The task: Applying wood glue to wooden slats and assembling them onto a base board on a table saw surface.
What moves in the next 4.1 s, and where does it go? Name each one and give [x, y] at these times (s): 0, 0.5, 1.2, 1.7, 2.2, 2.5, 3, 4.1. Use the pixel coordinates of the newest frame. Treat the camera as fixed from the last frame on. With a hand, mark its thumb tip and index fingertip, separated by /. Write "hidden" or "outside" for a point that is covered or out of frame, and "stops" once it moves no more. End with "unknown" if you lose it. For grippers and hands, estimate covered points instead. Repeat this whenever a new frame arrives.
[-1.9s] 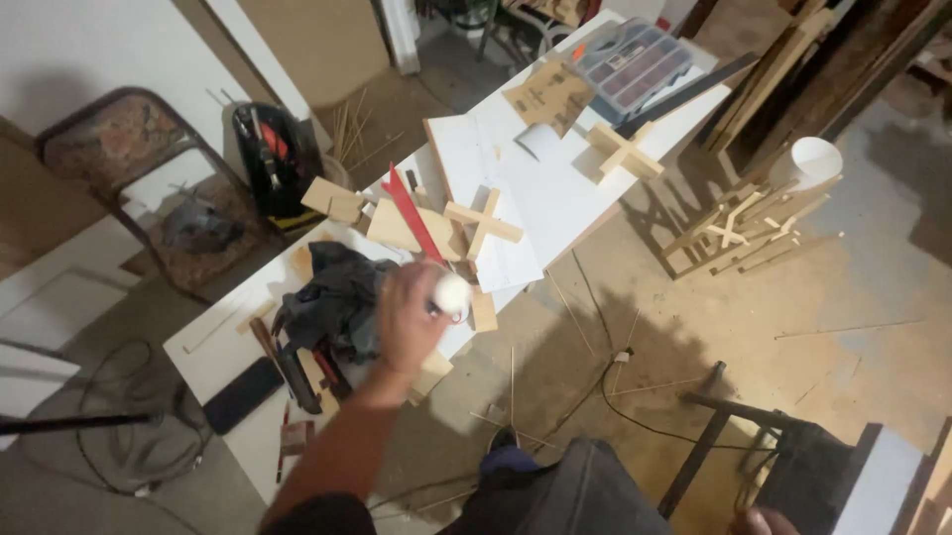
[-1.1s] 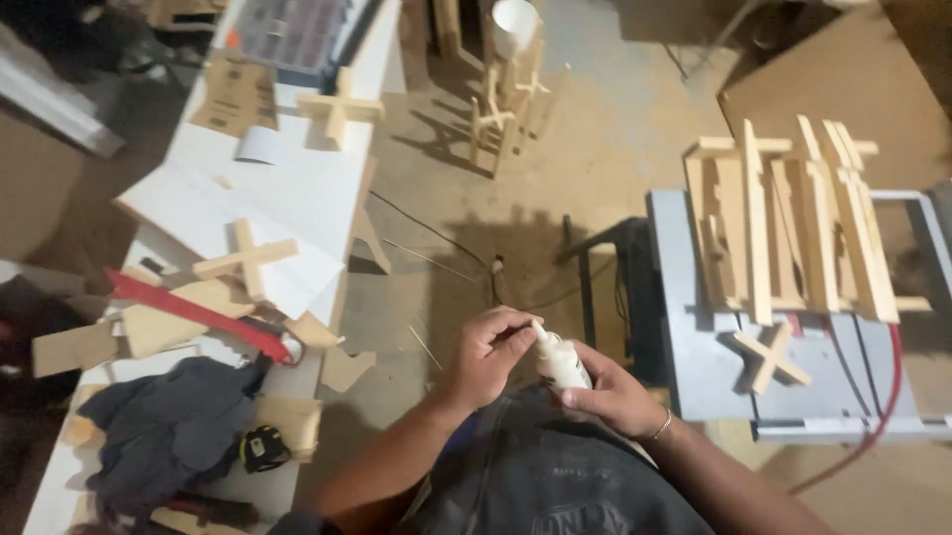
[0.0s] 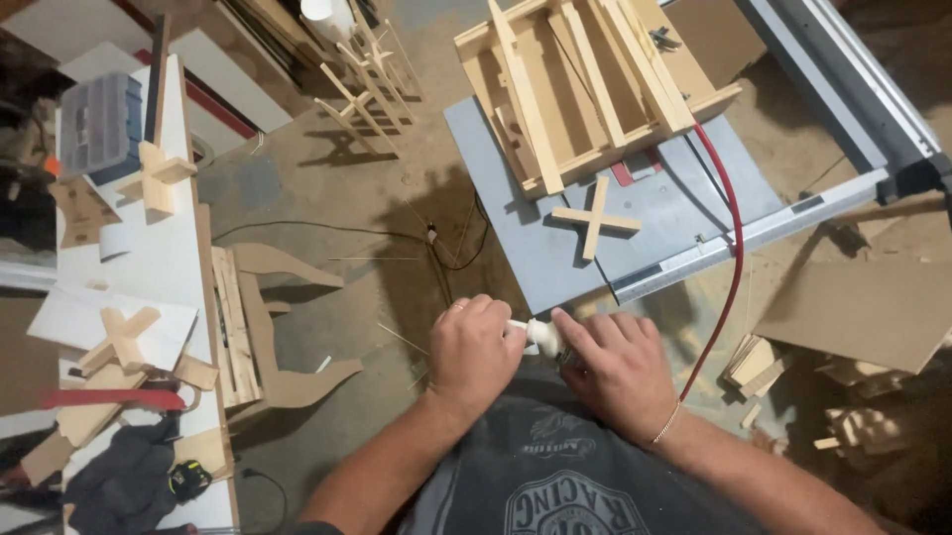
white glue bottle: [549, 339] [573, 346] [563, 360] [591, 357] [665, 381] [710, 413] [734, 457] [670, 175]
left hand: [500, 326]/[499, 333] [523, 325]/[531, 308] [517, 319]/[524, 316] [499, 307]/[508, 321] [588, 341]/[576, 350] [879, 446]/[858, 449] outside [410, 407]/[406, 418]
right hand: [570, 357]/[556, 317] [577, 368]/[577, 314] [557, 389]/[555, 326] [582, 389]/[584, 330] [635, 395]/[647, 359] [668, 412]/[692, 379] [698, 443]/[714, 429] [657, 196]/[687, 181]

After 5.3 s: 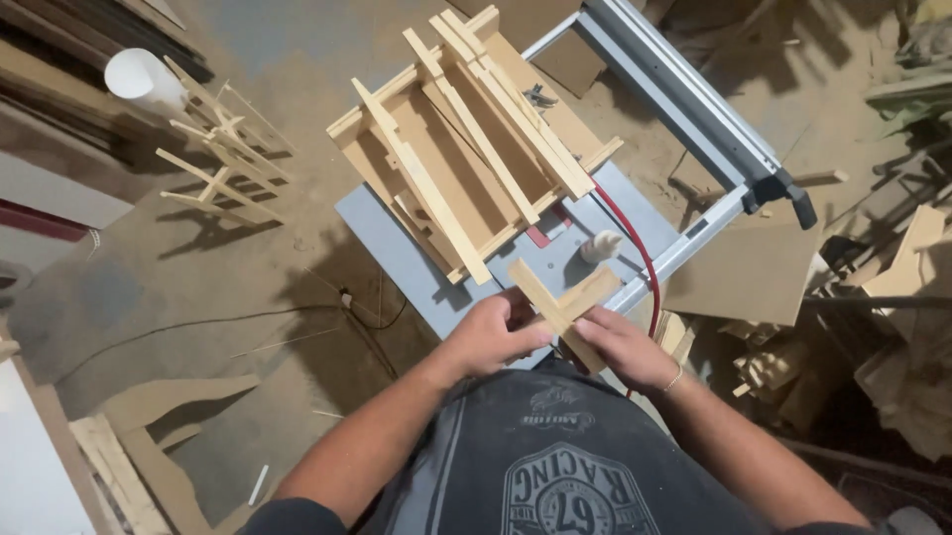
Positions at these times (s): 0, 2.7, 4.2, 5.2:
wooden cross piece: [562, 314] [558, 304] [544, 297] [544, 297]
bundle of notched wooden slats: [476, 131] [476, 131] [476, 131] [441, 180]
left hand: [559, 334]/[548, 320] outside [390, 353]/[401, 357] [435, 195]/[428, 200]
right hand: [578, 318]/[562, 317] [564, 332]/[566, 317] [512, 241]/[514, 214] [469, 217]/[472, 205]

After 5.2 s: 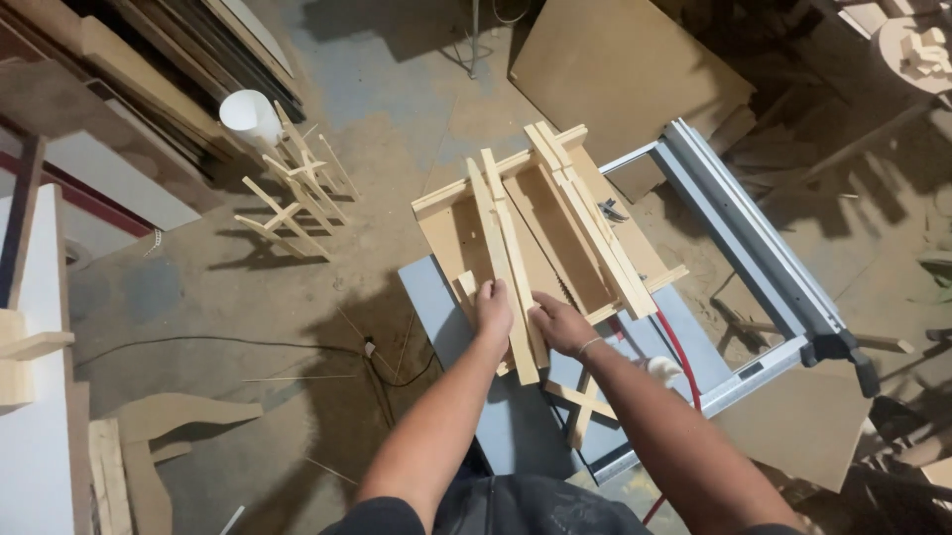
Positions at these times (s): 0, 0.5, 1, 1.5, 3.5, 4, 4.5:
white glue bottle: [657, 372] [657, 372] [657, 372] [657, 372] hidden [471, 480] [601, 416]
wooden cross piece: [583, 403] [583, 403] [583, 403] [583, 403] outside hidden hidden
bundle of notched wooden slats: [506, 265] [505, 260] [505, 257] [517, 249] [502, 285] stops
left hand: [500, 280]/[489, 281] [501, 253]/[492, 272] [533, 285]/[489, 265] [549, 278]/[491, 261] outside outside [215, 514]/[190, 499]
right hand: [527, 307]/[530, 294] [523, 310]/[522, 291] [602, 267]/[611, 244] [548, 307]/[556, 287] unknown

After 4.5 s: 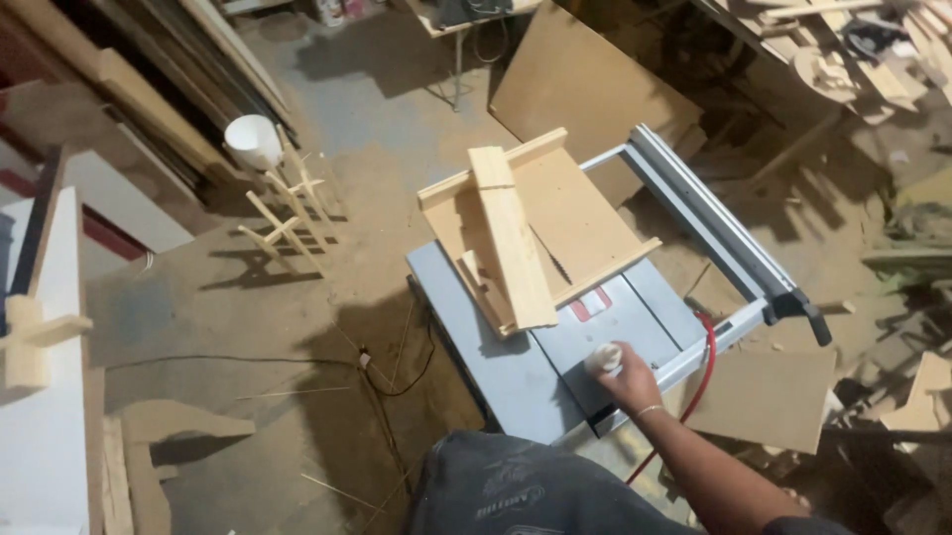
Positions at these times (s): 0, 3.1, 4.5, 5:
white glue bottle: [605, 361] hidden [806, 266] [806, 266]
bundle of notched wooden slats: [513, 238] hidden outside [389, 530]
MDF base board with rails: [535, 230] [596, 142] [599, 314] [572, 311]
right hand: [591, 373]/[608, 349] [570, 178]/[570, 130] [680, 258]/[652, 254] [619, 243]/[617, 257]

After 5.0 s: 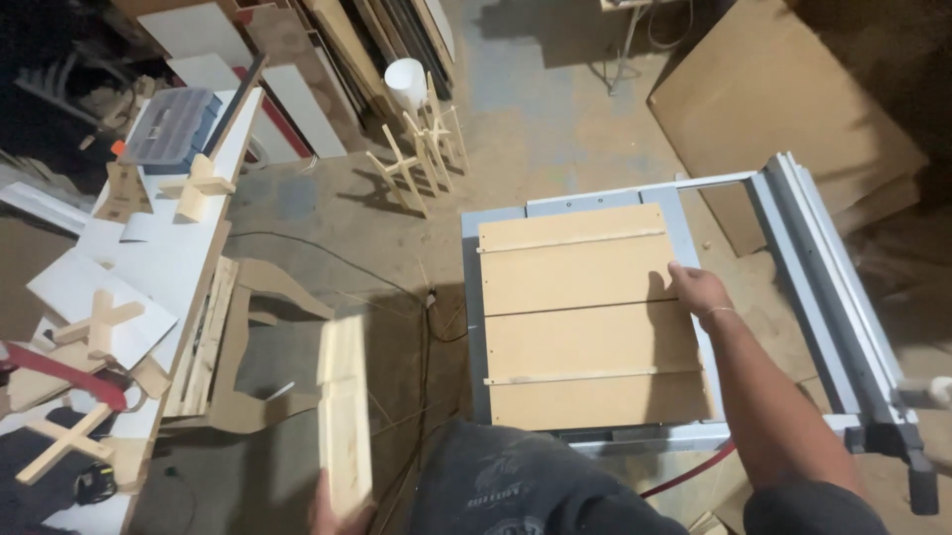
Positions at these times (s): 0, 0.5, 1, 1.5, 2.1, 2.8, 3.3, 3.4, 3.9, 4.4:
white glue bottle: [930, 394] [930, 394] [930, 394] [930, 394] [930, 394] [930, 394] [930, 394] [930, 394] [930, 394] outside
bundle of notched wooden slats: [345, 421] [560, 320] [686, 253] [597, 317] [618, 342] stops
left hand: [375, 499]/[329, 461] [499, 393]/[505, 328] [612, 376]/[597, 310] [515, 354]/[517, 320] [538, 368]/[530, 326] [519, 353]/[484, 334] [563, 379]/[545, 326] stops
right hand: [671, 264]/[671, 282] [677, 316]/[682, 308] [607, 274]/[678, 279] [614, 353]/[599, 293] [624, 353]/[616, 309] [748, 303]/[723, 308] [745, 309]/[724, 311] [748, 315]/[732, 310] [868, 373]/[937, 386] [927, 384]/outside

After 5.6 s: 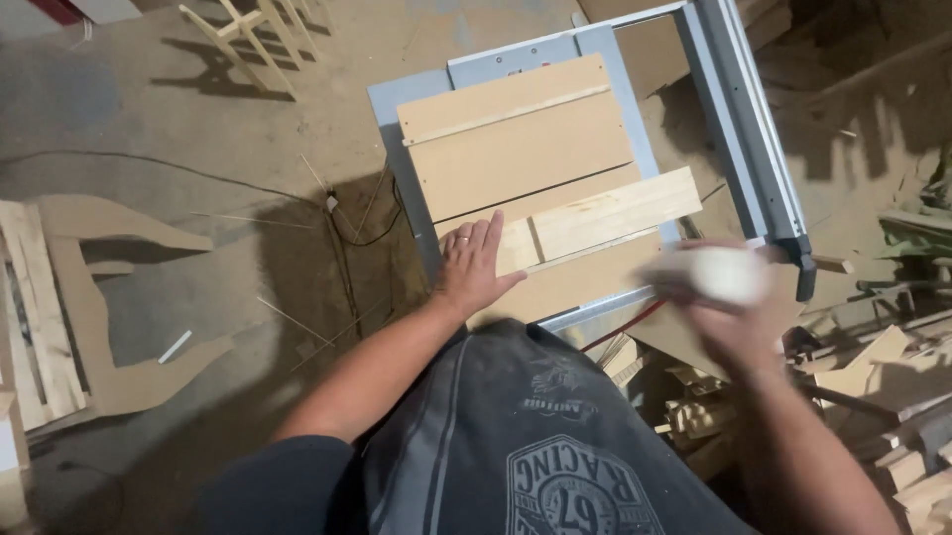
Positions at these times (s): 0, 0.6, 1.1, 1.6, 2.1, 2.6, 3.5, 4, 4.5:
white glue bottle: [707, 276] [571, 231] [577, 235] [579, 218] [568, 227] [563, 234] [563, 228] [567, 243] [571, 247]
bundle of notched wooden slats: [580, 224] [573, 226] [570, 230] [574, 228] [590, 211] [589, 213] [584, 222] [559, 233] [561, 236]
left hand: [525, 279]/[498, 217] [522, 284]/[500, 239] [511, 280]/[501, 240] [516, 279]/[502, 238] [517, 279]/[499, 228] [518, 279]/[498, 225] [496, 280]/[496, 231] [503, 281]/[498, 240] [518, 282]/[499, 240]
right hand: [703, 316]/[723, 253] [550, 247]/[579, 209] [556, 241]/[579, 213] [553, 228]/[577, 209] [560, 221]/[576, 221] [558, 231]/[571, 228] [540, 236]/[565, 213] [555, 257]/[569, 221] [555, 257]/[571, 227]

